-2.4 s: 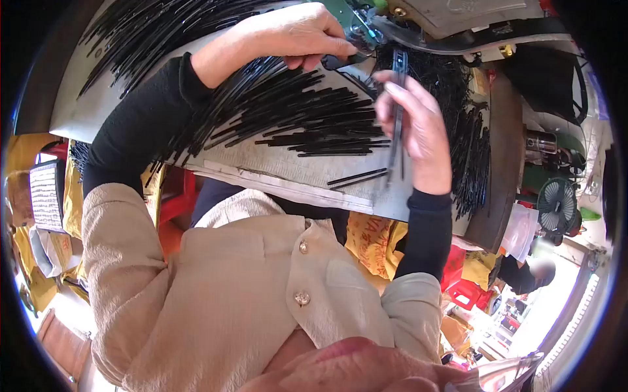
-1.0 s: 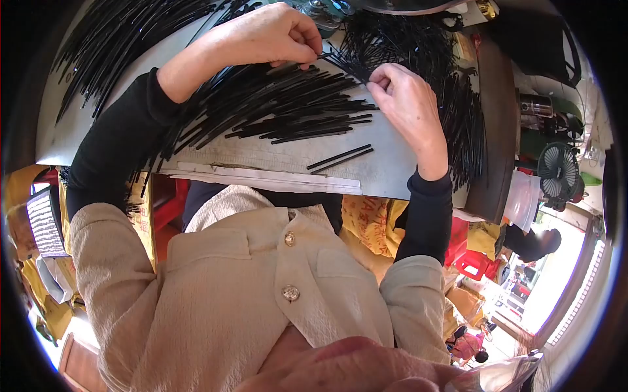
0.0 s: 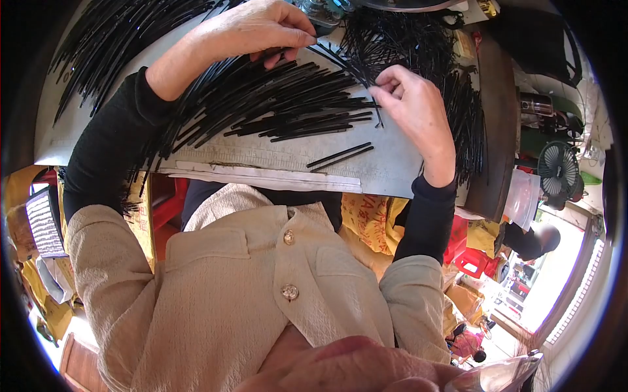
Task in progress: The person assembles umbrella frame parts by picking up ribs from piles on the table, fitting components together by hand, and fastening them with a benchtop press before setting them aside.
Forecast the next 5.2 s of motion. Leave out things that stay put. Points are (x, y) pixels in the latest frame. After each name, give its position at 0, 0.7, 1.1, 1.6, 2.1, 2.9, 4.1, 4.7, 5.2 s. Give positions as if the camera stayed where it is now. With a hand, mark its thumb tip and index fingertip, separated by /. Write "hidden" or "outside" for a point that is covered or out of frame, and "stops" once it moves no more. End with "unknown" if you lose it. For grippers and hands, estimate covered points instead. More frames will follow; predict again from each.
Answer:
short black umbrella strut: (339, 61) (291, 42) (294, 20) (301, 24) (296, 22) (289, 15) (336, 32) (358, 49) (357, 58)
thin black wire link: (377, 106) (377, 71) (341, 53) (332, 50) (331, 44) (331, 29) hidden hidden hidden
left hand: (314, 38)/(310, 38) (308, 34)/(309, 34) (306, 24)/(313, 20) (300, 29)/(297, 36) (302, 23)/(290, 41) (297, 9)/(289, 27) (312, 23)/(303, 39) (156, 15)/(149, 11) (161, 20)/(159, 17)
right hand: (382, 84)/(386, 80) (380, 65)/(381, 64) (340, 44)/(338, 42) (332, 44)/(331, 44) (332, 37)/(329, 38) (333, 24)/(330, 25) (382, 15)/(376, 7) (385, 12)/(372, 6) (368, 12)/(356, 8)

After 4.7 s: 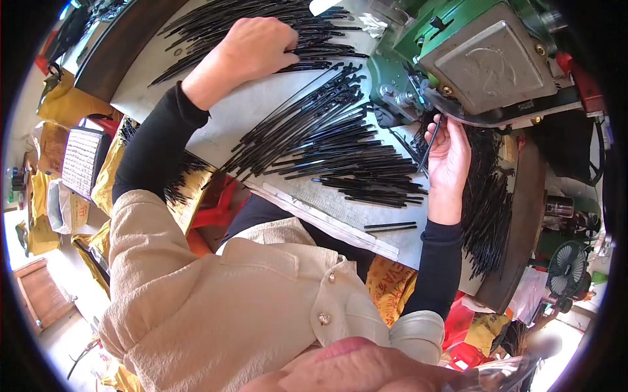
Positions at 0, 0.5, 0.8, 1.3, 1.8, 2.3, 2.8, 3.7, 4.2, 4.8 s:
short black umbrella strut: (429, 145) (427, 152) (418, 152) (408, 169) (413, 167) (413, 168) (414, 169) (411, 111) (419, 102) (420, 98)
long black umbrella rib: hidden (245, 67) (293, 87) (349, 106) (356, 109) (356, 110) (359, 112) (363, 121) (372, 93) (369, 88)
left hand: (292, 53)/(285, 45) (293, 59)/(290, 56) (333, 70)/(330, 59) (399, 102)/(404, 90) (409, 101)/(413, 88) (407, 101)/(411, 89) (408, 100)/(404, 95) (401, 121)/(386, 123) (404, 92)/(388, 98) (408, 85)/(397, 94)
right hand: (455, 120)/(447, 112) (444, 117)/(436, 111) (419, 121)/(409, 113) (403, 129)/(396, 119) (410, 125)/(401, 115) (409, 127)/(401, 117) (410, 128)/(401, 119) (419, 126)/(410, 117) (446, 118)/(435, 109) (449, 116)/(440, 110)

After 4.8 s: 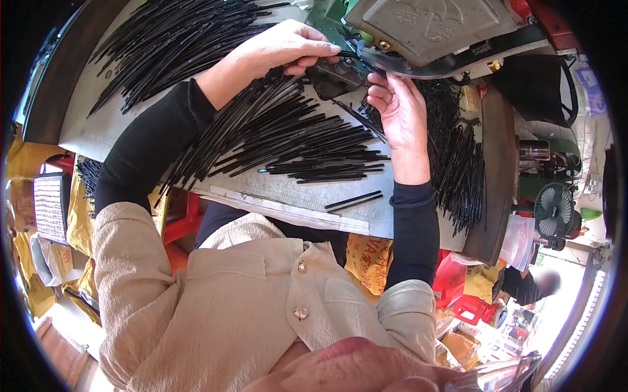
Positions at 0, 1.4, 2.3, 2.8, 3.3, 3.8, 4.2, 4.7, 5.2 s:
short black umbrella strut: (358, 61) (349, 94) (345, 134) (342, 136) (341, 136) (340, 133) (340, 132) (342, 131) (347, 129)
long black umbrella rib: (299, 62) (309, 82) hidden hidden hidden hidden hidden hidden hidden
thin black umbrella rib: hidden hidden hidden (239, 108) (247, 90) (274, 91) (282, 101) (285, 101) (293, 97)
left hand: (341, 49)/(332, 61) (340, 85)/(324, 89) (288, 68)/(282, 59) (282, 70)/(279, 65) (297, 57)/(293, 47) (332, 48)/(336, 44) (337, 59)/(343, 55) (339, 57)/(344, 54) (349, 60)/(353, 53)
right hand: (395, 73)/(384, 69) (348, 102)/(350, 91) (342, 123)/(332, 109) (337, 127)/(327, 110) (336, 126)/(327, 109) (339, 116)/(330, 102) (341, 116)/(331, 100) (344, 111)/(334, 98) (354, 100)/(339, 93)

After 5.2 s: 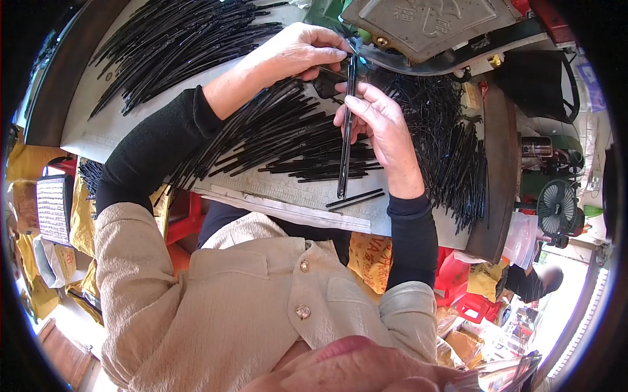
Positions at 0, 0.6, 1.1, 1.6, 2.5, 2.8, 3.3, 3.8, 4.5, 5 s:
short black umbrella strut: (347, 127) (349, 128) (349, 131) (349, 129) (346, 127) (346, 125) (365, 140) (448, 174) hidden hidden
thin black umbrella rib: (292, 96) (292, 101) (294, 119) (299, 116) (301, 115) (301, 112) (352, 144) hidden hidden hidden
short black umbrella strut: hidden hidden hidden hidden hidden hidden hidden (355, 116) (362, 119) (325, 97)
left hand: (348, 57)/(352, 51) (348, 54)/(333, 65) (347, 56)/(343, 67) (349, 64)/(342, 78) (346, 63)/(337, 78) (351, 59)/(336, 78) (352, 72)/(339, 81) (321, 116)/(313, 104) (330, 103)/(325, 98) (339, 91)/(330, 88)
right hand: (353, 97)/(339, 91) (353, 98)/(343, 96) (350, 91)/(345, 90) (351, 88)/(345, 86) (350, 83)/(343, 83) (350, 80)/(342, 84) (364, 102)/(353, 103) (462, 141)/(468, 133) (396, 133)/(397, 127) (392, 121)/(394, 119)

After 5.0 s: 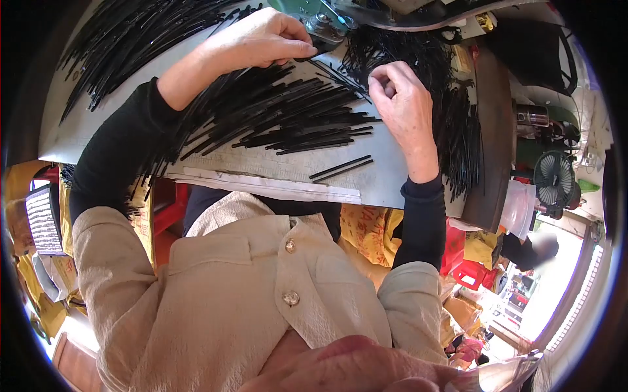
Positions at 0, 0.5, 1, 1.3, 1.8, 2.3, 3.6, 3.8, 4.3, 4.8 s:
short black umbrella strut: (299, 59) (291, 46) (296, 43) (290, 36) (294, 36) (290, 26) (339, 66) (335, 67) (347, 69) (331, 100)
thin black wire link: (373, 84) (380, 61) (325, 62) (335, 59) (337, 56) (338, 39) hidden hidden hidden (317, 40)
long black umbrella rib: hidden hidden hidden hidden hidden hidden (168, 46) (168, 46) (164, 46) (245, 51)
left hand: (315, 52)/(306, 50) (310, 40)/(314, 43) (309, 42)/(317, 41) (306, 25)/(315, 31) (310, 29)/(318, 32) (313, 17)/(316, 31) (176, 18)/(172, 13) (174, 23)/(168, 22) (183, 16)/(181, 13) (302, 15)/(304, 11)
right hand: (377, 81)/(380, 79) (385, 59)/(385, 49) (335, 66)/(331, 49) (338, 66)/(327, 57) (341, 64)/(328, 53) (343, 46)/(331, 39) (380, 34)/(366, 29) (376, 35)/(363, 28) (366, 34)/(352, 29) (313, 58)/(302, 52)

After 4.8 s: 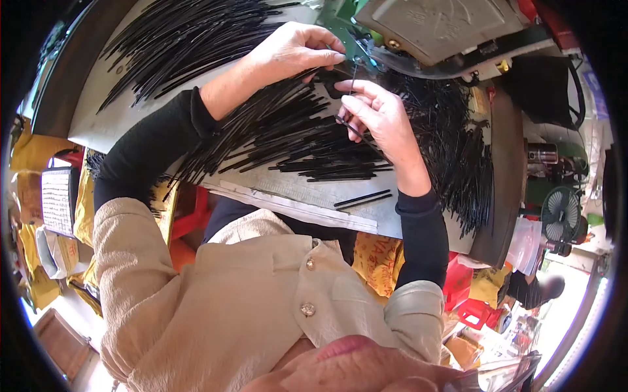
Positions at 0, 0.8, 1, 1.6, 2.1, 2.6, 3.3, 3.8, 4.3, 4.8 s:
short black umbrella strut: (361, 137) (372, 136) (370, 138) (369, 137) (357, 136) (364, 79) (373, 81) (362, 83) (351, 84) (348, 84)
thin black wire link: (353, 82) (361, 80) (361, 81) (361, 83) (333, 98) hidden hidden hidden hidden hidden
long black umbrella rib: (289, 83) (301, 89) (301, 89) (302, 89) (300, 95) (302, 92) (332, 79) (325, 81) (314, 85) (313, 86)
left hand: (343, 57)/(343, 53) (356, 61)/(359, 54) (355, 61)/(359, 55) (358, 59)/(350, 61) (360, 64)/(349, 72) (350, 86)/(335, 92) (321, 73)/(319, 59) outside/(360, 35) unknown
right hand: (348, 98)/(339, 91) (357, 93)/(347, 85) (356, 94)/(347, 87) (358, 93)/(347, 85) (335, 116)/(322, 117) (381, 87)/(368, 82) (402, 85)/(387, 78) (393, 85)/(377, 78) (388, 84)/(373, 79) (388, 85)/(372, 78)

